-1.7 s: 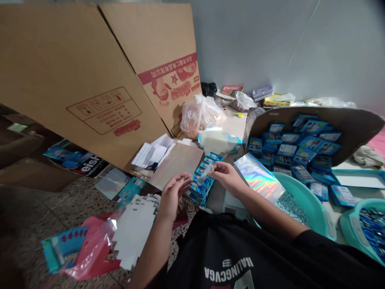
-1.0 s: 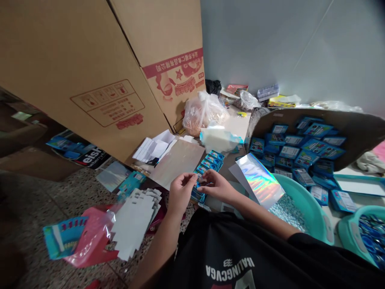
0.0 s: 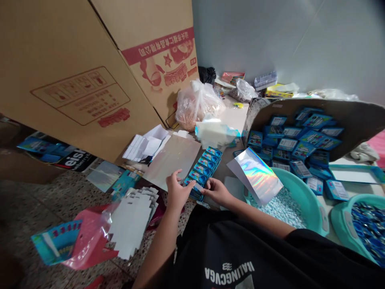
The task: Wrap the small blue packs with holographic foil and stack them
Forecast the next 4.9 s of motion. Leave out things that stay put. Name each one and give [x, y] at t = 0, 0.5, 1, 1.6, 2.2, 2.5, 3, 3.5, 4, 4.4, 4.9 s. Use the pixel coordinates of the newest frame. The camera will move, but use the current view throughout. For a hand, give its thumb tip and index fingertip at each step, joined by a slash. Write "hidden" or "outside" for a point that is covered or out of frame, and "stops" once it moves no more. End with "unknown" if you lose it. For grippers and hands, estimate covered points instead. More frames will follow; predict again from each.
holographic foil sticker sheet with white backing: [256, 176] [254, 174] [248, 175] [207, 171] [196, 178] [204, 177] [232, 193] [231, 199] [238, 204] [238, 207] [235, 193]
left hand: [194, 180]/[184, 170] [175, 185]/[174, 182] [173, 180]/[168, 174] [213, 162]/[221, 154] [200, 167]/[212, 158] [209, 168]/[219, 157] [231, 176]/[236, 163] [230, 177]/[233, 162] [232, 180]/[238, 168] [232, 181]/[233, 182] [198, 179]/[203, 167]
right hand: [200, 189]/[210, 187] [263, 167]/[266, 162] [259, 176]/[265, 172] [222, 164]/[218, 157] [211, 166]/[215, 168] [223, 162]/[224, 163] [249, 167]/[244, 167] [251, 167]/[245, 165] [253, 171]/[247, 170] [246, 181]/[234, 175] [268, 169]/[259, 171]

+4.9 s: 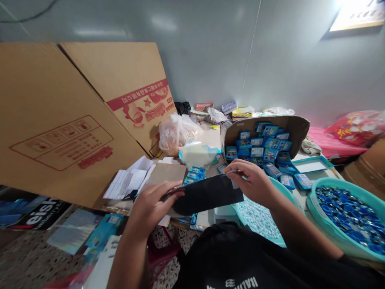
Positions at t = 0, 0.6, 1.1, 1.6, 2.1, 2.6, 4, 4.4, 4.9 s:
holographic foil sticker sheet with white backing: [206, 194] [204, 197] [205, 200] [215, 167] [213, 170] [196, 170] [178, 192] [168, 194] [164, 196]
left hand: [180, 193]/[183, 183] [191, 189]/[192, 176] [190, 179]/[192, 169] [183, 174]/[175, 162] [187, 181]/[176, 174] [171, 182]/[140, 169] [166, 215]/[140, 194] [163, 225]/[122, 202] [186, 221]/[162, 196]
right hand: [228, 172]/[223, 175] [218, 174]/[215, 180] [212, 181]/[213, 185] [235, 155]/[232, 152] [243, 147]/[246, 138] [236, 167]/[232, 156] [217, 170]/[210, 159] [209, 175]/[204, 159] [189, 196]/[179, 183]

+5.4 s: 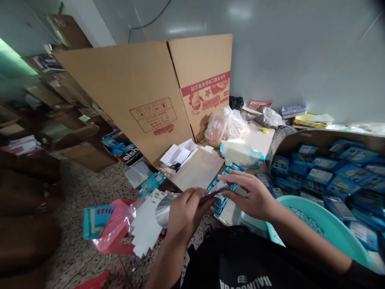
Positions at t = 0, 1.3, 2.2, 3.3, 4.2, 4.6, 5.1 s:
holographic foil sticker sheet with white backing: [205, 198] [204, 164] [248, 188] [204, 165] [206, 153] stops
small holographic foil strip: hidden hidden hidden [238, 179] [230, 178] [228, 176] [225, 185]
left hand: [212, 201]/[208, 194] [238, 223]/[207, 172] [213, 177]/[222, 179] [208, 163]/[205, 154] [231, 178]/[229, 178] [227, 174]/[223, 174] [224, 180]/[221, 184]
right hand: [223, 192]/[215, 177] [216, 187]/[216, 188] [227, 179]/[221, 172] [236, 183]/[236, 182] [229, 184]/[226, 167] [226, 177]/[226, 178] [227, 187]/[231, 187]

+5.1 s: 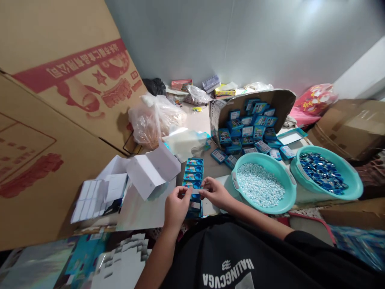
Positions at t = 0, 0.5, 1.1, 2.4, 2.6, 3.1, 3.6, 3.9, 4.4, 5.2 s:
holographic foil sticker sheet with white backing: [153, 169] [153, 169] [151, 167] [173, 201] [165, 187] [148, 184] [165, 192] [178, 185] [170, 194] [175, 208]
left hand: [192, 187]/[190, 191] [190, 190]/[185, 187] [173, 180]/[169, 169] [150, 213]/[92, 214] [161, 211]/[139, 205] [210, 197]/[176, 164] [158, 198]/[156, 178] [172, 189]/[159, 175] [164, 179]/[159, 175] [178, 190]/[176, 179]
right hand: [199, 192]/[202, 188] [199, 194]/[206, 192] [209, 181]/[217, 185] [202, 192]/[178, 174] [198, 190]/[178, 168] [181, 165]/[172, 177] [185, 169]/[177, 160] [187, 175]/[177, 175] [176, 187]/[178, 183] [193, 178]/[180, 170]

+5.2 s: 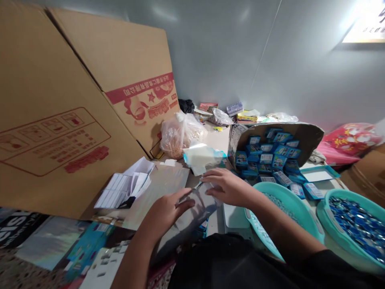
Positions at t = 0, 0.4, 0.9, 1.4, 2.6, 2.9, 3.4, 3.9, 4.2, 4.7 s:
holographic foil sticker sheet with white backing: [189, 215] [197, 214] [177, 187] [220, 186] [237, 195] [238, 204] [223, 208] stops
small holographic foil strip: hidden hidden hidden hidden [191, 203] [197, 202] [211, 194] [210, 196] [211, 190] [209, 187]
left hand: [192, 200]/[192, 189] [190, 205]/[194, 198] [170, 183]/[167, 185] [189, 185]/[163, 169] [188, 202]/[186, 200] [194, 198]/[190, 189] [199, 199]/[202, 186] [208, 194]/[209, 190] [210, 194]/[205, 186] [204, 185]/[204, 187]
right hand: [208, 192]/[198, 181] [212, 191]/[207, 192] [211, 190]/[205, 170] [221, 179]/[214, 171] [241, 190]/[240, 180] [238, 191]/[234, 181] [207, 196]/[205, 193] [217, 182]/[209, 184] [217, 183]/[214, 184] [211, 194]/[207, 186]

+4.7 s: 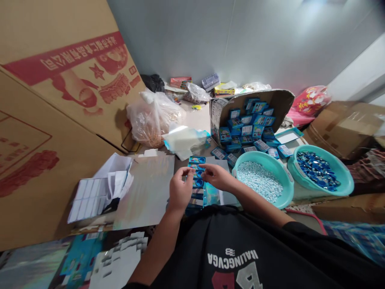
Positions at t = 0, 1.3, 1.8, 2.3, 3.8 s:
holographic foil sticker sheet with white backing: [215, 189] [215, 189] [215, 189] [215, 189] [219, 168]
small holographic foil strip: [198, 169] [200, 180] [200, 182] [194, 183] hidden
left hand: [193, 169]/[193, 171] [196, 177]/[196, 177] [195, 179]/[196, 180] [185, 178]/[183, 173] [213, 169]/[204, 162]
right hand: [201, 176]/[196, 169] [203, 179]/[207, 187] [201, 181]/[204, 188] [212, 174]/[217, 169] [244, 158]/[233, 148]

